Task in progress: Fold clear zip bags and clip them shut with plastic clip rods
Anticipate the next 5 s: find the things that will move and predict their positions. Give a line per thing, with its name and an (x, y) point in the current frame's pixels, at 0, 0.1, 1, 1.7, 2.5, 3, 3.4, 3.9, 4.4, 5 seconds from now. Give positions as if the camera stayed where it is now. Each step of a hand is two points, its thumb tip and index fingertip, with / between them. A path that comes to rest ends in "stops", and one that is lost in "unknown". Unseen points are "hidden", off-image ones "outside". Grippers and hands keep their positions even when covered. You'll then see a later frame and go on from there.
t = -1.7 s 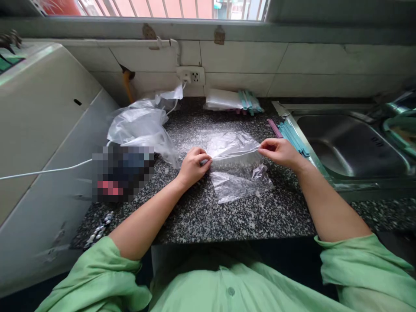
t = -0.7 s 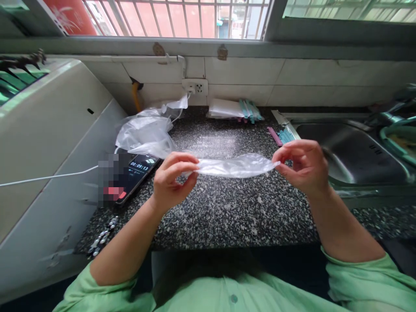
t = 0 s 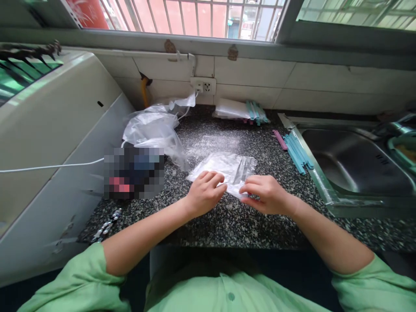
left hand: (224, 188)/(225, 187) (222, 184)/(224, 186) (225, 186)/(227, 188) (227, 187)/(229, 182) (215, 177)/(218, 177) (212, 173)/(212, 177) (209, 166)/(209, 167) (210, 170)/(203, 152) (213, 176)/(212, 171) (218, 178)/(217, 180)
right hand: (241, 199)/(241, 194) (239, 202)/(238, 185) (237, 193)/(238, 180) (240, 194)/(238, 196) (254, 177)/(246, 175) (250, 172)/(247, 174) (247, 168)/(251, 176) (245, 168)/(250, 173) (243, 171)/(244, 169) (234, 180)/(232, 174)

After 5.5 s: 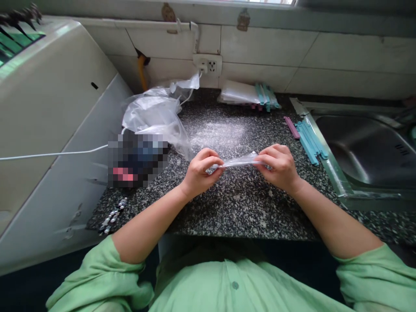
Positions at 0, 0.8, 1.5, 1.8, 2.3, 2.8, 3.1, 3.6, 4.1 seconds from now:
clear plastic zip bag: (239, 160) (225, 183) (237, 192) (235, 192) (231, 186) (229, 186) (226, 189) (218, 184) (217, 182)
pink plastic clip rod: (292, 127) (292, 127) (292, 127) (292, 127) (292, 127) (292, 127) (292, 127) (289, 124) (257, 141)
left hand: (224, 166)/(225, 166) (217, 156)/(216, 156) (232, 173)/(230, 167) (227, 165)/(222, 167) (230, 168)/(227, 166) (232, 169)/(230, 169) (230, 169)/(228, 173) (224, 166)/(222, 169) (222, 163)/(221, 167)
right hand: (253, 163)/(252, 163) (244, 184)/(247, 187) (246, 166)/(248, 169) (246, 165)/(249, 167) (247, 163)/(249, 166) (246, 164)/(247, 167) (275, 137)/(275, 139) (284, 120)/(292, 127) (258, 145)/(257, 143)

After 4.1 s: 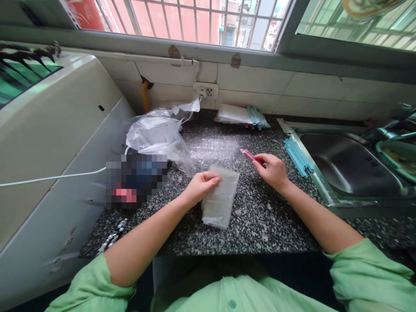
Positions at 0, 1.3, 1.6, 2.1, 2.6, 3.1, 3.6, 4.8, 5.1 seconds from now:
clear plastic zip bag: (220, 198) (217, 205) (217, 205) (220, 204) (219, 203) (219, 208) stops
pink plastic clip rod: (254, 158) (234, 181) (236, 177) (234, 177) (228, 178) (229, 179) (228, 179) (229, 180) (233, 180)
left hand: (224, 180)/(222, 182) (226, 181)/(222, 189) (222, 176)/(217, 184) (227, 186)/(225, 185) (227, 186)/(226, 178) (229, 186)/(228, 182) (221, 172)/(222, 187) (218, 170)/(220, 185) (216, 171)/(219, 184)
right hand: (254, 161)/(253, 160) (244, 177)/(236, 184) (258, 170)/(246, 175) (245, 183)/(243, 181) (243, 184)/(240, 181) (242, 185)/(240, 184) (240, 190)/(239, 190) (242, 189)/(240, 188) (243, 189)/(242, 186)

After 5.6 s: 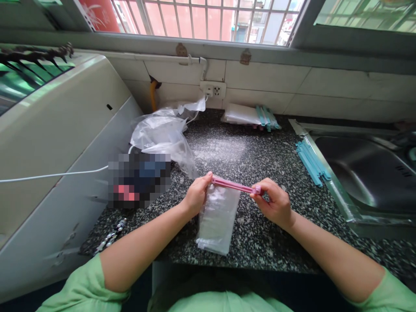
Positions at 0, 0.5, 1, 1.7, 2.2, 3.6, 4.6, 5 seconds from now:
clear plastic zip bag: (218, 218) (217, 217) (216, 217) (216, 215) (216, 213) (221, 203) (225, 206) (224, 207)
pink plastic clip rod: (239, 186) (253, 189) (253, 186) (252, 185) (252, 186) (250, 188) stops
left hand: (215, 172)/(219, 186) (213, 170)/(218, 183) (212, 168)/(217, 181) (211, 168)/(213, 181) (214, 170)/(215, 184) (226, 187)/(218, 162) (228, 185)/(228, 185) (227, 184)/(225, 184)
right hand: (253, 193)/(252, 192) (257, 193)/(255, 190) (257, 191)/(257, 186) (258, 189)/(258, 185) (252, 189)/(253, 187) (249, 189)/(249, 188) stops

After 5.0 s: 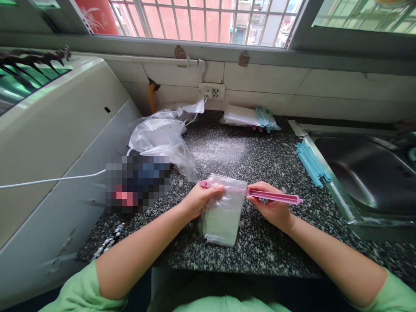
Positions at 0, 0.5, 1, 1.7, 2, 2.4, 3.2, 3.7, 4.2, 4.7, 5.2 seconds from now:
pink plastic clip rod: (248, 192) (247, 191) (246, 191) (238, 191) (237, 192) (234, 187) (231, 188) stops
left hand: (226, 188)/(225, 187) (225, 187)/(223, 187) (226, 187)/(223, 188) (228, 188)/(225, 190) (229, 189)/(225, 191) (229, 189)/(228, 191) (227, 196)/(227, 193) (228, 199)/(231, 195) (229, 191)/(226, 193) (227, 187)/(222, 190) (226, 185)/(218, 189)
right hand: (248, 196)/(247, 191) (252, 195)/(250, 193) (252, 196)/(248, 193) (250, 197)/(246, 193) (250, 197)/(244, 194) (247, 195)/(242, 193) (246, 197)/(241, 193) (244, 197)/(238, 194) (245, 196)/(240, 193) (245, 193)/(247, 182) (243, 196)/(243, 198)

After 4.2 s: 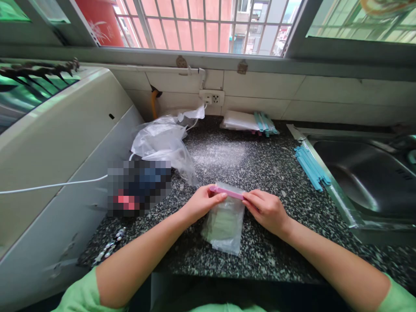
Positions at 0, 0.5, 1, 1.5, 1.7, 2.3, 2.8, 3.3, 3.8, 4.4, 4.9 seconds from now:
clear plastic zip bag: (225, 218) (227, 214) (221, 216) (220, 217) (221, 217) (229, 202) (233, 203) (226, 209) (225, 206) (228, 200) (242, 151)
pink plastic clip rod: (229, 193) (231, 191) (230, 193) (231, 193) (231, 193) (237, 182) (238, 180) (230, 186) (227, 183) (233, 179) (247, 139)
left hand: (229, 195)/(226, 196) (227, 191)/(223, 194) (226, 189)/(218, 193) (226, 189)/(219, 195) (226, 189)/(219, 195) (229, 199)/(223, 204) (231, 202)/(225, 208) (228, 190)/(224, 191) (224, 185)/(223, 182) (234, 176)/(229, 178) (245, 145)/(241, 147)
right hand: (245, 200)/(240, 196) (245, 196)/(247, 186) (243, 199)/(243, 201) (242, 200)/(243, 203) (242, 201)/(243, 203) (249, 193)/(249, 196) (253, 189)/(254, 193) (242, 203)/(243, 202) (243, 199)/(243, 197) (243, 187)/(243, 185) (256, 148)/(256, 148)

